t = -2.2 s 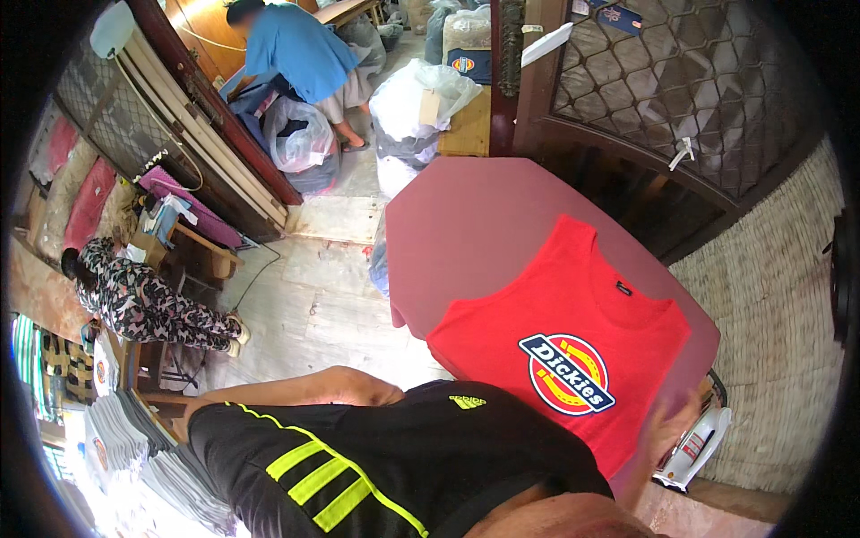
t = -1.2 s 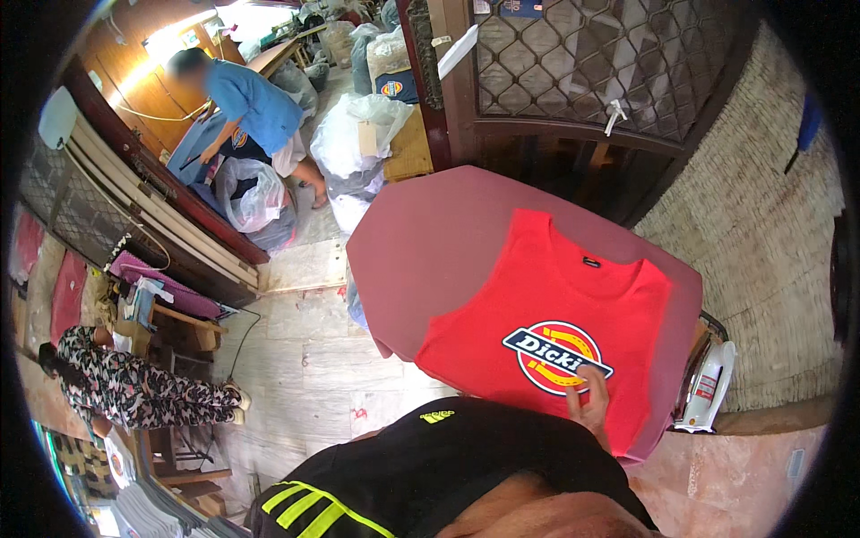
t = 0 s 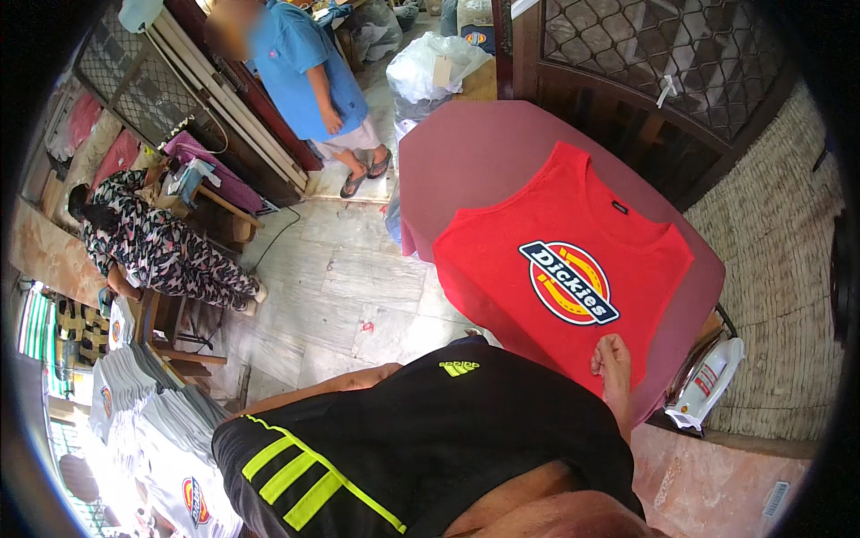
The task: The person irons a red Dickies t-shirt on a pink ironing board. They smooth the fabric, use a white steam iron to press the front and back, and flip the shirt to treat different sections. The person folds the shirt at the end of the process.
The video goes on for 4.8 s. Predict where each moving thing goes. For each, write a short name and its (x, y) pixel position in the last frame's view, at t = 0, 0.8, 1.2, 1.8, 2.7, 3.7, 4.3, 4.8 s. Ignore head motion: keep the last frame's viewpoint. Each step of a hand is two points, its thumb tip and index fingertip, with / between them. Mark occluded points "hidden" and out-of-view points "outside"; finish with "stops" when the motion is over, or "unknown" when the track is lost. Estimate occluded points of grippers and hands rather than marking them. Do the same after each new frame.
left hand: (398, 406)/(405, 400) (420, 332)/(425, 327) (423, 317)/(427, 313) (369, 344)/(376, 343) (369, 334)/(375, 335) (469, 254)/(473, 253) (575, 182)/(581, 165) (505, 190)/(500, 180)
right hand: (606, 337)/(603, 347) (605, 336)/(602, 346) (606, 336)/(602, 346) (610, 338)/(605, 348) (611, 344)/(606, 353) (622, 325)/(618, 330) (642, 237)/(651, 222) (552, 170)/(570, 153)

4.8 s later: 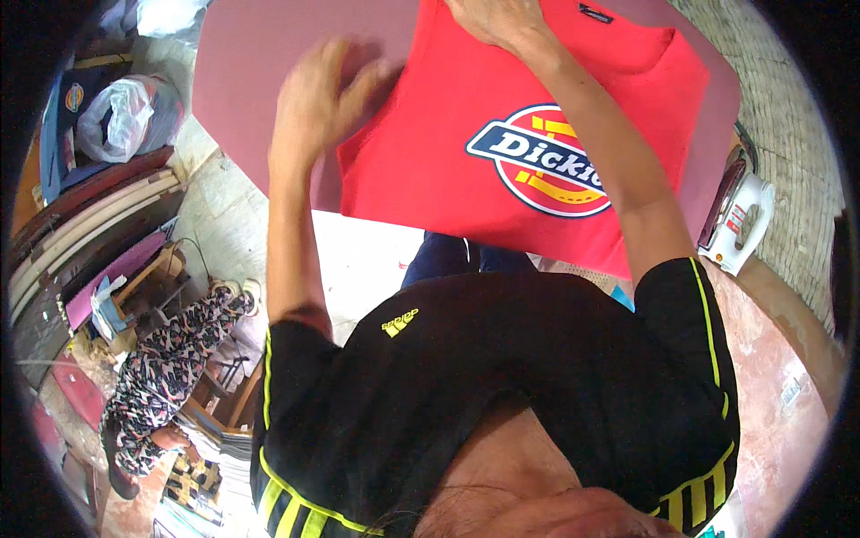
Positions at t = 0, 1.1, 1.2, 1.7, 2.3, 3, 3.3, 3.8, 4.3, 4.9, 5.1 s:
red Dickies sleeveless shirt: (531, 134) (531, 134) (531, 134) (531, 134) (531, 134) (531, 134) (531, 134) (561, 110) (556, 116) (530, 126) (532, 128)
white steam iron: (736, 219) (736, 219) (736, 219) (732, 245) (667, 246) (690, 152) (698, 115) (689, 104) (695, 116) (660, 96) (623, 74)
left hand: (388, 63)/(368, 47) (623, 255)/(656, 228) (621, 264)/(653, 246) (617, 217)/(646, 171) (600, 203)/(623, 153) (668, 41)/(665, 22) (666, 32)/(659, 22) (658, 14)/(657, 13) outside outside outside
right hand: outside (675, 239)/(702, 218) (715, 240)/(740, 231) (760, 228)/(749, 235) (683, 252)/(687, 256) (720, 139)/(722, 140) (719, 105)/(728, 102) (710, 86)/(717, 89) (713, 94)/(722, 85) (678, 105)/(688, 87) (644, 75)/(653, 55)

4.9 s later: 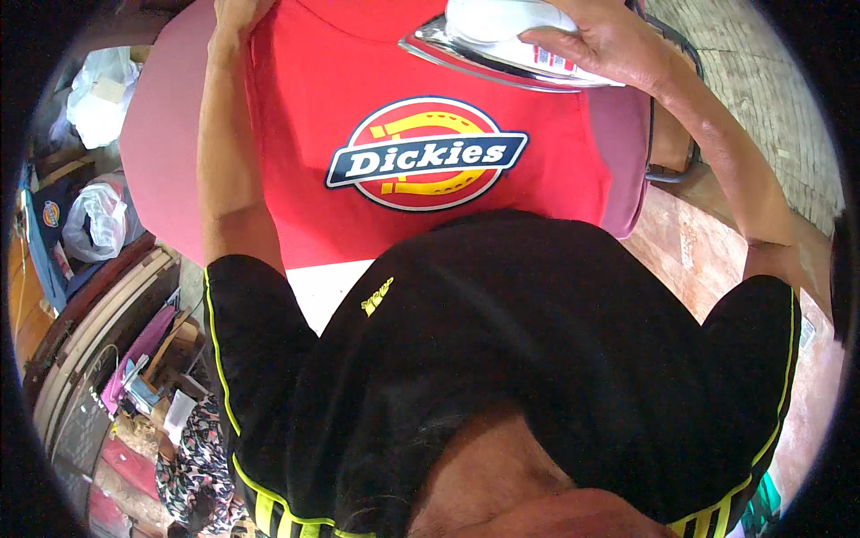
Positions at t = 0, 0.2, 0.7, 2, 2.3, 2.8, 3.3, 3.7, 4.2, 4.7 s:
red Dickies sleeveless shirt: (423, 124) (422, 127) (422, 124) (420, 111) (420, 114) (420, 105) (419, 111) (414, 115) (412, 117) (423, 116)
white steam iron: (511, 43) (452, 43) (395, 51) (304, 9) (300, 18) (553, 7) (513, 4) outside outside (524, 24)
left hand: outside outside outside outside/(260, 2) (259, 1)/(258, 1) outside outside outside stops
right hand: (531, 43)/(536, 16) (467, 33)/(475, 2) (384, 39)/(395, 5) outside outside outside outside outside outside (560, 20)/(558, 3)

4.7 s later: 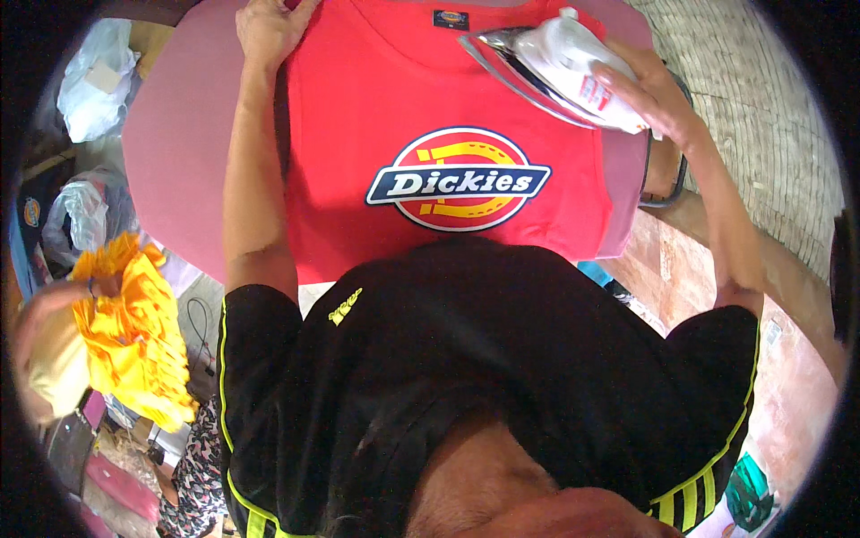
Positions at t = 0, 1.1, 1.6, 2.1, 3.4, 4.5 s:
red Dickies sleeveless shirt: (450, 141) (448, 149) (447, 148) (444, 143) (446, 137) (441, 181)
white steam iron: (564, 74) (560, 105) (553, 96) (528, 86) (367, 21) (325, 150)
left hand: outside outside outside outside outside (260, 221)/(260, 230)
right hand: (592, 72)/(586, 50) (588, 122)/(585, 84) (586, 119)/(577, 74) (562, 101)/(550, 58) outside (330, 128)/(322, 104)

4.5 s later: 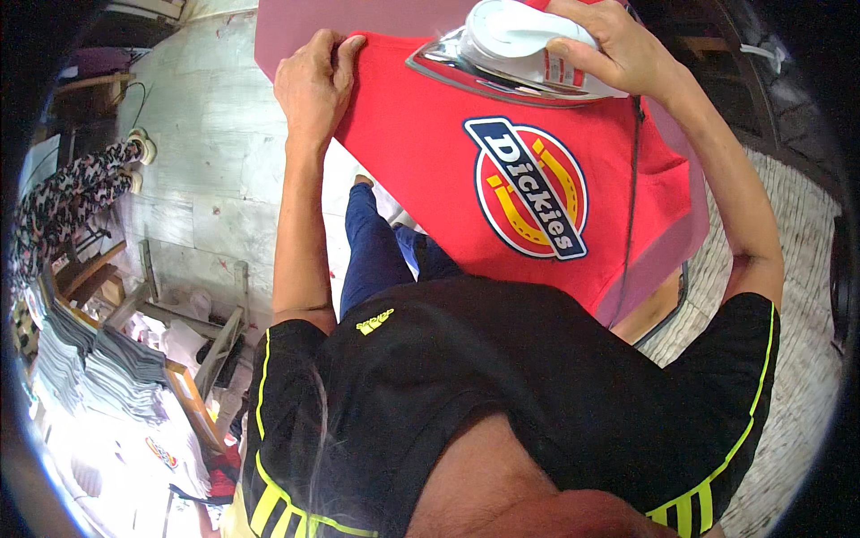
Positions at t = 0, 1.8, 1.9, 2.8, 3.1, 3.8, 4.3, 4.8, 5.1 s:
white steam iron: (517, 56) (548, 368) (528, 363) (442, 253) (456, 358) (505, 316) (497, 311) (500, 324) (533, 338)
left hand: (360, 38)/(341, 47) (413, 114)/(435, 74) (413, 115)/(435, 76) (408, 101)/(445, 79) (494, 205)/(537, 198) (512, 217)/(555, 207) (511, 218)/(555, 204) stops
right hand: (555, 52)/(559, 39) (579, 385)/(588, 371) (552, 388)/(563, 374) (411, 284)/(443, 287) (463, 378)/(461, 375) (524, 340)/(507, 337) (512, 326)/(503, 326) (506, 343)/(502, 340) (538, 356)/(540, 351)

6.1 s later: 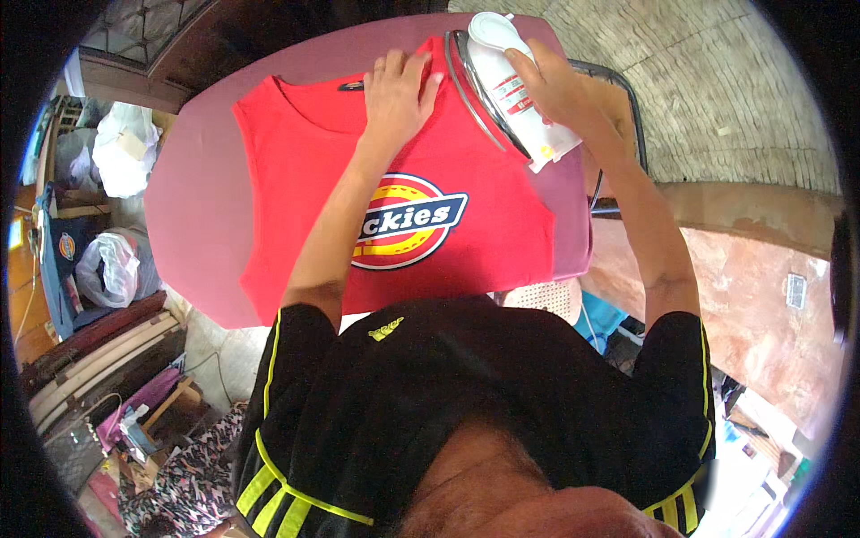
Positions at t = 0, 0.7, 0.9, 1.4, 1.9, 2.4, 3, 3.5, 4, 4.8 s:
red Dickies sleeveless shirt: (400, 191) (386, 193) (386, 195) (382, 193) (387, 199) (381, 202) (386, 194) (386, 194) (386, 194) (377, 203)
white steam iron: (505, 91) (488, 91) (445, 81) (413, 84) (349, 128) (302, 121) (356, 81) (634, 143) (617, 135) hidden
left hand: (437, 75)/(425, 66) (284, 88)/(275, 70) (280, 83)/(269, 83) (284, 74)/(274, 75) (285, 73)/(279, 75) (256, 84)/(259, 83) (249, 205)/(248, 200) (355, 227)/(355, 219) (274, 288)/(265, 280) (256, 304)/(256, 305)
right hand: (510, 57)/(523, 64) (485, 64)/(482, 63) (441, 61)/(442, 54) (405, 61)/(417, 60) (355, 118)/(357, 99) (284, 100)/(305, 89) (317, 35)/(348, 43) (646, 97)/(649, 118) (639, 106)/(636, 121) (550, 250)/(564, 246)

